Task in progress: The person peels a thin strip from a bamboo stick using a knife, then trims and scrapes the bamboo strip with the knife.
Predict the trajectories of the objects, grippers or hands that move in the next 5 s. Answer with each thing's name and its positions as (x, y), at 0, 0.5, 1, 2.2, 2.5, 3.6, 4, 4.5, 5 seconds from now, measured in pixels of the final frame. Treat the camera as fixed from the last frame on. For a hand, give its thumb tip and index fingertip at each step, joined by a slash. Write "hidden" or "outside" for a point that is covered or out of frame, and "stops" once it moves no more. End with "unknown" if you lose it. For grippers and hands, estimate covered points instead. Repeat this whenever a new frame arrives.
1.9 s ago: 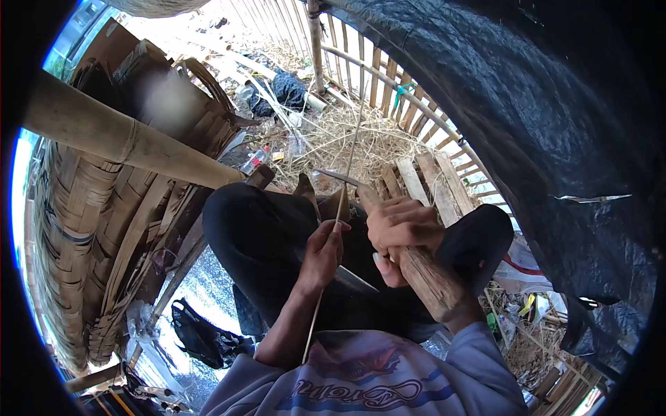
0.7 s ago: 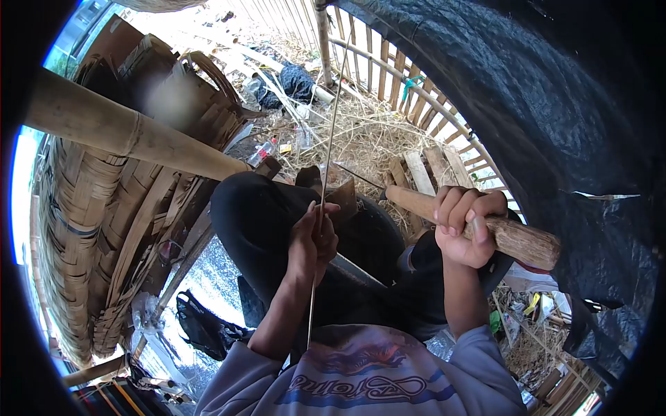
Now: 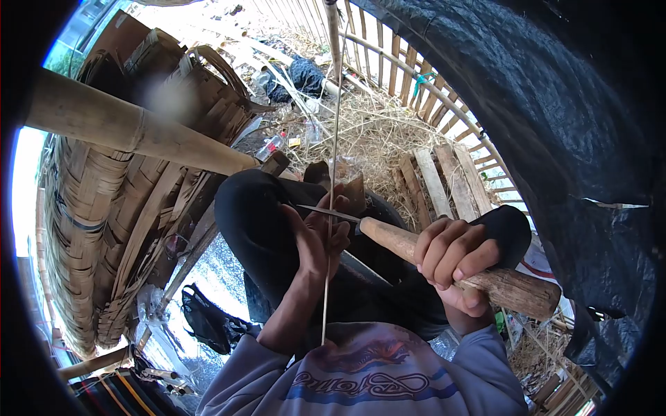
thin bamboo strip: (333, 185) (339, 181) (349, 186) (352, 198) (350, 203) (321, 218) (322, 228) (345, 217) (350, 220)
curved knife with wooden handle: (418, 250) (400, 254) (406, 247) (417, 226) (427, 192) (367, 312) (366, 324) (386, 211) (376, 209)
left hand: (282, 204)/(339, 187) (285, 190)/(348, 176) (297, 192)/(356, 184) (347, 227)/(352, 216) (346, 225)/(355, 218) (343, 179)/(340, 170) (341, 200)/(347, 196) (325, 284)/(327, 285) (320, 309)/(325, 306)
right hand: (470, 302)/(464, 272) (405, 333)/(417, 315) (391, 321)/(408, 305) (405, 266)/(416, 251) (403, 192)/(415, 190) (363, 339)/(314, 319) (370, 351)/(347, 343) (356, 207)/(360, 206) (348, 199)/(352, 199)

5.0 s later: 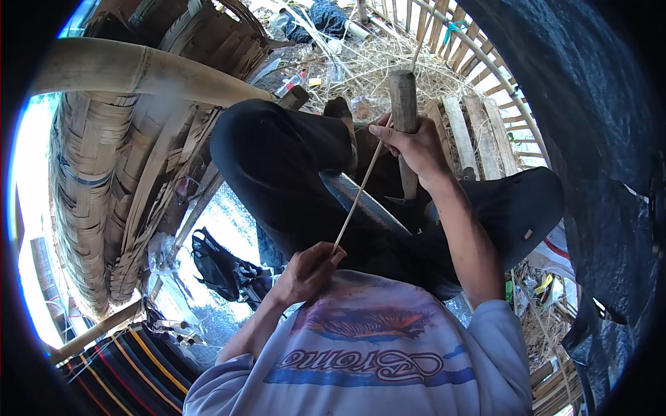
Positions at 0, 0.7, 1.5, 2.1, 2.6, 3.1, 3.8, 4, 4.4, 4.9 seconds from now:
thin bamboo strip: (377, 154) (366, 154) (381, 142) (392, 146) (389, 145) (387, 141) (375, 139) (363, 128) (386, 90) (359, 42)
curved knife with wooden handle: (407, 144) (451, 147) (451, 144) (456, 144) (447, 147) (446, 143) (478, 121) (462, 132) (431, 115) (412, 92)
left hand: (336, 255)/(342, 252) (338, 234)/(345, 220) (355, 214)/(363, 202) (358, 215)/(365, 204) (358, 212)/(365, 201) (361, 213)/(367, 203) (353, 210)/(357, 196) (346, 204)/(350, 192) (385, 135)/(386, 122) (374, 81)/(372, 75)
right hand: (375, 130)/(380, 130) (527, 93)/(518, 98) (507, 93)/(505, 104) (513, 94)/(510, 106) (502, 92)/(499, 105) (498, 91)/(495, 105) (534, 96)/(527, 97) (483, 89)/(485, 93) (397, 99)/(398, 98) (384, 73)/(384, 76)

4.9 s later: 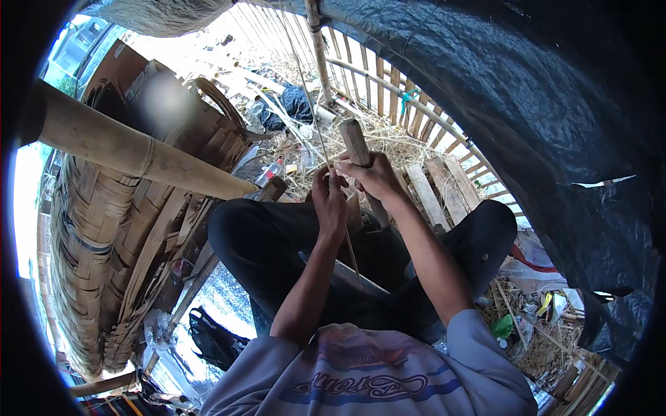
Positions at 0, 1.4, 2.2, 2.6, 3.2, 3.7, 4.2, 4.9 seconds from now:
thin bamboo strip: (322, 140) (223, 174) (253, 208) (256, 209) (259, 212) (248, 210) (241, 209) (241, 206)
curved knife with wooden handle: (366, 177) (343, 206) (405, 181) (397, 181) (381, 186) (368, 190) (359, 197) (364, 197)
left hand: (336, 172)/(335, 166) (206, 168)/(232, 170) (206, 210)/(235, 217) (207, 216)/(239, 218) (216, 214)/(251, 216) (208, 215)/(244, 215) (203, 207)/(235, 212) (200, 204)/(233, 209)
right hand: (342, 165)/(343, 167) (341, 215)/(341, 203) (390, 166)/(400, 169) (379, 169)/(390, 170) (369, 168)/(382, 172) (354, 176)/(365, 178) (350, 180)/(357, 185) (352, 184)/(356, 188)

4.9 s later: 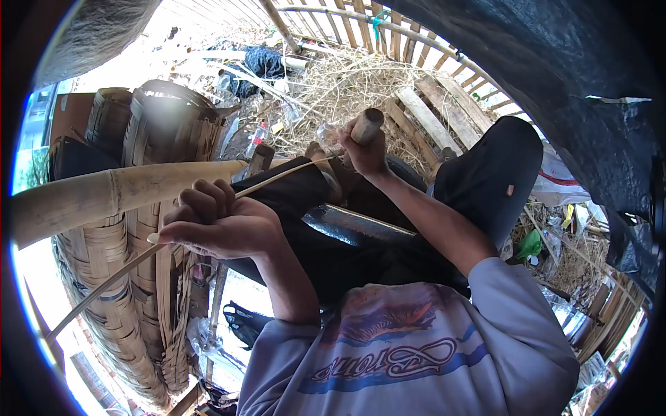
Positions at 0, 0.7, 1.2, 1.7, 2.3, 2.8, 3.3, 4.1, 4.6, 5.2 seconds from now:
thin bamboo strip: (203, 216) (208, 208) (208, 210) (215, 205) (230, 172) (203, 115) (217, 96) (262, 116) (279, 141) (274, 144)
curved knife with wooden handle: (356, 141) (362, 118) (358, 139) (363, 139) (382, 106) (392, 100) (413, 97) (419, 151) (321, 200) (309, 197)
left hand: (156, 238)/(197, 222) (165, 227)/(206, 216) (163, 229)/(205, 216) (163, 216)/(208, 216) (209, 154)/(242, 176) (314, 136)/(309, 140) (321, 132)/(318, 134) (271, 136)/(277, 124) (278, 162)/(289, 156) (278, 165)/(291, 162)
right hand: (338, 131)/(345, 134) (356, 106)/(362, 107) (351, 128)/(354, 128) (352, 128)/(355, 131) (365, 86)/(373, 85) (380, 77)/(389, 77) (406, 70)/(413, 71) (525, 216)/(486, 158) (345, 280)/(350, 271) (335, 266)/(343, 261)

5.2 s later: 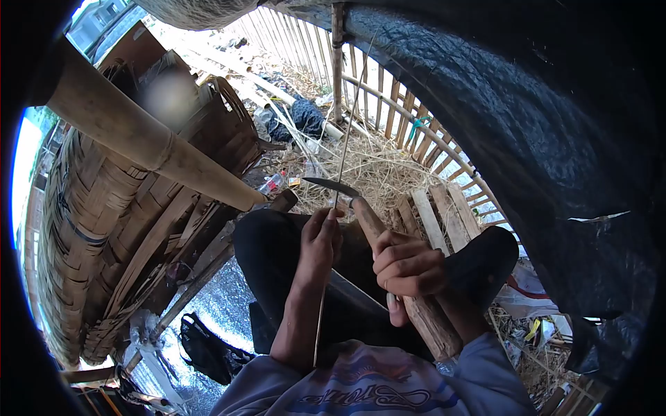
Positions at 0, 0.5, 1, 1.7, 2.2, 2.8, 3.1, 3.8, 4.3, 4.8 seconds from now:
thin bamboo strip: (337, 196) (339, 199) (339, 200) (341, 198) (348, 206) (348, 206) (346, 207) (354, 212) (336, 212) (333, 205)
curved knife with wooden handle: (381, 239) (380, 222) (388, 213) (388, 222) (395, 201) (391, 209) (389, 232) (404, 210) (424, 171) (388, 222)
left hand: (334, 213)/(343, 215) (335, 214)/(345, 217) (337, 218)/(347, 221) (337, 219)/(348, 222) (342, 223)/(351, 225) (340, 222)/(349, 226) (340, 223)/(348, 226) (345, 229)/(351, 233) (333, 225)/(341, 229) (331, 207)/(342, 202)
right hand: (380, 291)/(389, 287) (379, 260)/(384, 256) (380, 260)/(390, 248) (391, 281)/(396, 266) (385, 273)/(391, 246) (386, 269)/(391, 248) (395, 298)/(402, 281) (400, 250)/(406, 243) (427, 155)/(433, 156) (366, 237)/(371, 230)

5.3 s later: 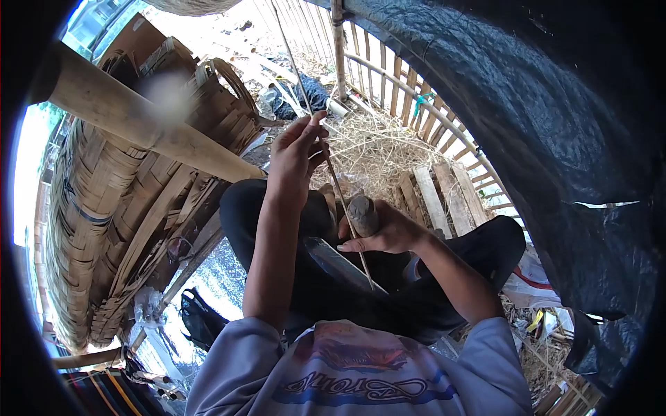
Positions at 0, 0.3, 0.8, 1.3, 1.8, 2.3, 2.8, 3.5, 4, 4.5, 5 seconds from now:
thin bamboo strip: (317, 133) (335, 129) (332, 125) (291, 89) (268, 67) (241, 64) (257, 109) (270, 146) (266, 142) (267, 141) (260, 143)
curved knife with wooden handle: (363, 222) (377, 208) (373, 207) (358, 223) (358, 219) (377, 218) (389, 177) (431, 150) (404, 149) (384, 155) (381, 160)
left hand: (315, 122)/(322, 116) (350, 151)/(339, 130) (354, 184)/(352, 175) (304, 103)/(307, 107) (275, 73)/(280, 77) (209, 27)/(231, 29) (238, 89)/(256, 103) (249, 128)/(259, 146) (248, 124)/(256, 142) (244, 123)/(257, 139) (240, 127)/(256, 143)
right hand: (346, 250)/(348, 237) (355, 238)/(355, 223) (352, 239)/(351, 220) (349, 241)/(352, 228) (356, 227)/(359, 219) (370, 219)/(370, 212) (370, 177)/(376, 174) (452, 123)/(462, 116) (406, 128)/(420, 132) (379, 138)/(391, 140) (374, 147)/(385, 146)

